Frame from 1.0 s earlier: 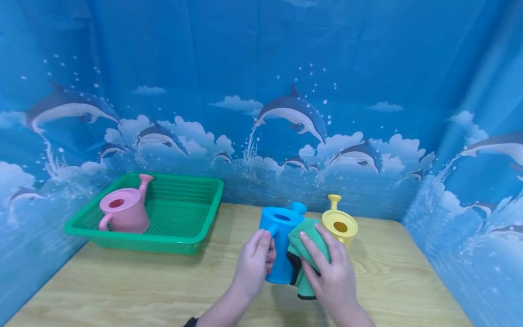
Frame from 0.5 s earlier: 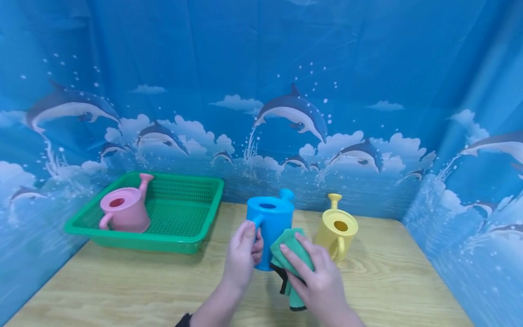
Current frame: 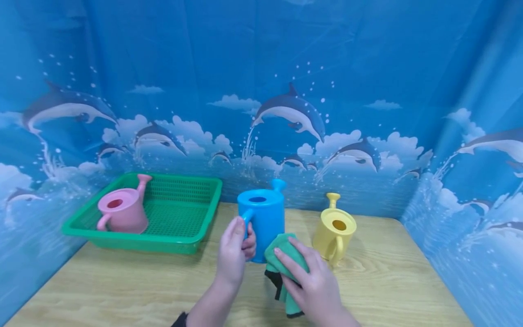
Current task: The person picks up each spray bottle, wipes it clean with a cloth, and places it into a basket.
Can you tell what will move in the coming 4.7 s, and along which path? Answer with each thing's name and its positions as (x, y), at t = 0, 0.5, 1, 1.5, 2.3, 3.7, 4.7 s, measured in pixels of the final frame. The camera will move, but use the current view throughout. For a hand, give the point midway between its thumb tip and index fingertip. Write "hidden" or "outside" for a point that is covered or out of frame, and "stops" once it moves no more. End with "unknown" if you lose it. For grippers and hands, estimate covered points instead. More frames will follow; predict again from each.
blue watering can: (263, 224) (280, 240) (267, 227) (262, 221) (279, 235) (276, 232) (289, 246)
green cloth with black trim: (284, 270) (310, 254) (296, 264) (294, 269) (309, 259) (327, 281) (331, 264)
left hand: (246, 227) (263, 237) (244, 229) (234, 223) (252, 234) (244, 229) (256, 240)
right hand: (277, 262) (304, 242) (288, 253) (287, 257) (306, 243) (307, 264) (329, 235)

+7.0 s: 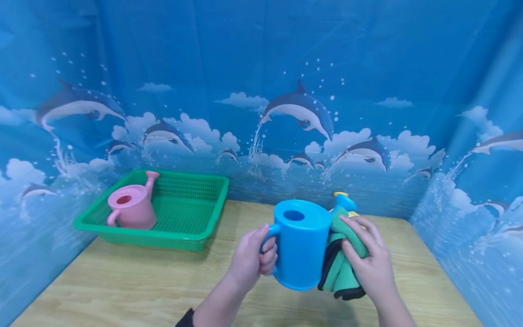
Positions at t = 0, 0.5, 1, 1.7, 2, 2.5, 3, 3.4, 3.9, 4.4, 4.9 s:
blue watering can: (300, 244) (288, 233) (292, 235) (300, 241) (302, 244) (291, 234) (286, 228) (286, 226) (281, 222) (280, 224) (282, 235)
green cloth with black trim: (343, 258) (338, 276) (349, 284) (349, 263) (353, 260) (340, 276) (343, 282) (352, 275) (356, 271) (359, 269) (362, 266)
left hand: (265, 239) (248, 231) (249, 232) (260, 240) (262, 241) (252, 235) (248, 232) (255, 236) (260, 242) (271, 258) (279, 267)
right hand: (342, 227) (325, 242) (331, 251) (344, 228) (354, 224) (329, 240) (321, 252) (332, 243) (339, 238) (343, 237) (347, 234)

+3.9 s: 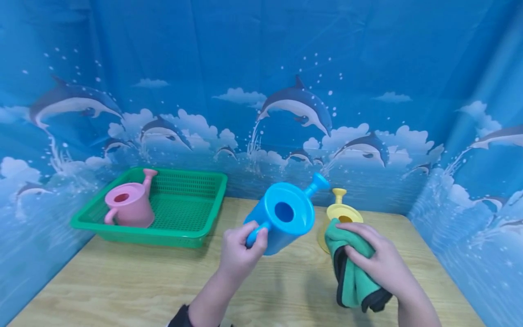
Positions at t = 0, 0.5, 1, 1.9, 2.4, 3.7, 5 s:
blue watering can: (279, 219) (278, 221) (281, 232) (285, 235) (290, 240) (274, 240) (295, 293)
green cloth with black trim: (355, 267) (357, 265) (360, 263) (356, 255) (334, 259) (318, 265) (298, 257)
left hand: (259, 239) (269, 255) (277, 264) (287, 269) (293, 280) (294, 278) (300, 292)
right hand: (338, 235) (341, 233) (345, 230) (347, 225) (326, 240) (297, 253) (274, 245)

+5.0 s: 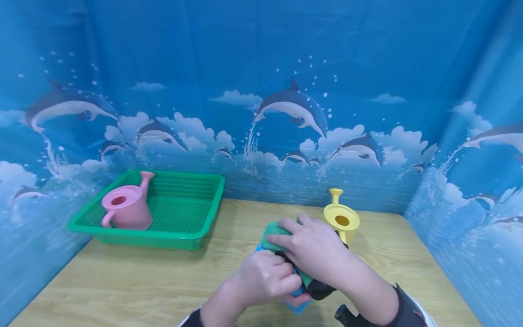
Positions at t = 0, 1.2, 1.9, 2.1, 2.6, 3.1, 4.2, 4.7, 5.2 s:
blue watering can: (293, 292) (279, 254) (287, 266) (288, 267) (282, 258) (278, 257) (284, 261) (272, 252) (279, 259)
green cloth with black trim: (295, 257) (329, 264) (297, 240) (299, 241) (329, 252) (335, 254) (302, 234) (334, 247) (325, 245)
left hand: (297, 292) (287, 282) (286, 288) (283, 288) (279, 282) (277, 284) (278, 287) (268, 278) (275, 289)
right hand: (272, 245) (295, 250) (265, 226) (268, 228) (291, 238) (297, 236) (272, 221) (298, 228) (290, 226)

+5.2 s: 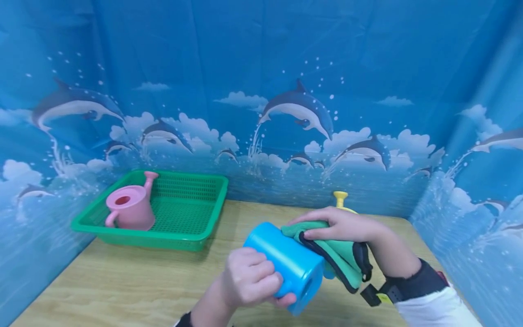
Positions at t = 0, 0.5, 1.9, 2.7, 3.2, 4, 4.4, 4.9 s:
green cloth with black trim: (331, 249) (312, 240) (325, 250) (328, 253) (349, 271) (332, 263) (335, 268) (348, 267)
left hand: (281, 293) (281, 299) (280, 293) (274, 286) (270, 282) (284, 304) (278, 295) (270, 284)
right hand: (295, 229) (276, 221) (287, 229) (288, 238) (309, 257) (287, 246) (290, 254) (309, 253)

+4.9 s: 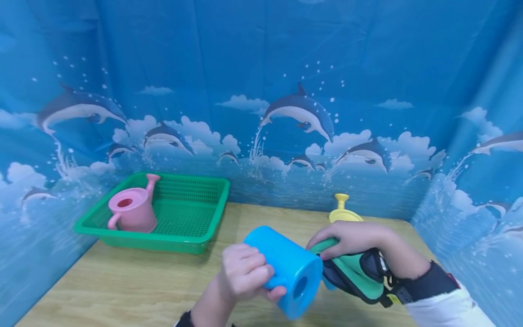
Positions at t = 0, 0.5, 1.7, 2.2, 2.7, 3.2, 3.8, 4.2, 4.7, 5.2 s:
blue watering can: (284, 267) (273, 255) (251, 230) (238, 219) (219, 211) (201, 202) (191, 198) (181, 199) (177, 204) (175, 207)
green cloth with black trim: (350, 269) (350, 254) (354, 268) (355, 272) (356, 274) stops
left hand: (273, 285) (257, 260) (230, 228) (210, 215) (182, 209) (161, 207) (156, 205) (150, 205) (151, 203) (156, 203)
right hand: (310, 255) (322, 228) (335, 234) (339, 240) stops

